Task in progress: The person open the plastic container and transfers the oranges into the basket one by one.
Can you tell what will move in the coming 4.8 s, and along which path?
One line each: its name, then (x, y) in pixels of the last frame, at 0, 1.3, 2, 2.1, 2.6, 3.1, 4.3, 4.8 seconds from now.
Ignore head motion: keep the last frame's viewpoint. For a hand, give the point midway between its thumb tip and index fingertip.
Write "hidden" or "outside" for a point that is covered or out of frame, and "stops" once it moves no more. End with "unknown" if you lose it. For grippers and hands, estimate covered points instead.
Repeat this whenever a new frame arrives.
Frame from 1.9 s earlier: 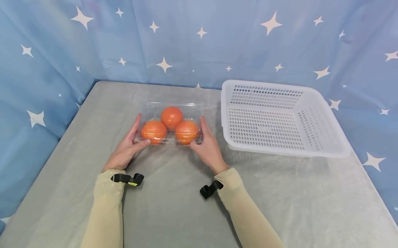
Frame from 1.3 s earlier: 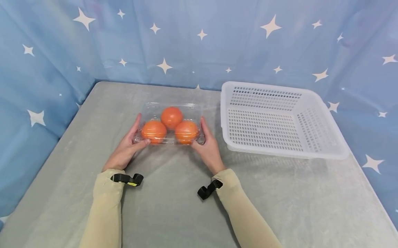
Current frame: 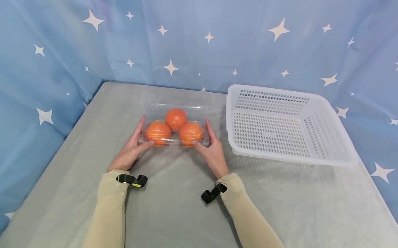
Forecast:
clear plastic clamshell container: (175, 125) (175, 125) (174, 124) (174, 124) (173, 125) (173, 125) (171, 130) (171, 133)
left hand: (154, 128) (154, 129) (152, 128) (152, 127) (150, 127) (149, 126) (144, 123) (144, 123)

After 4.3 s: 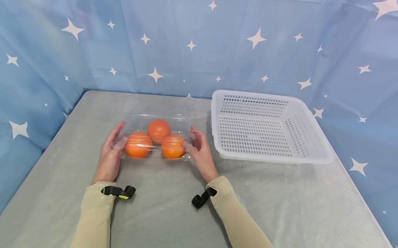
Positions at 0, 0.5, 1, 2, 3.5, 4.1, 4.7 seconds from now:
left hand: (129, 131) (128, 131) (128, 131) (133, 128) (134, 128) (135, 131) (139, 128)
right hand: (192, 138) (193, 134) (193, 134) (194, 134) (201, 136) (196, 135) (196, 132)

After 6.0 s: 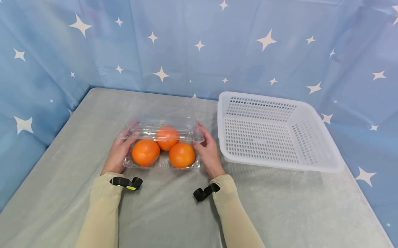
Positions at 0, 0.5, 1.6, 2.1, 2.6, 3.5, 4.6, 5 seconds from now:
clear plastic clamshell container: (165, 142) (165, 141) (166, 134) (166, 134) (166, 133) (166, 131) stops

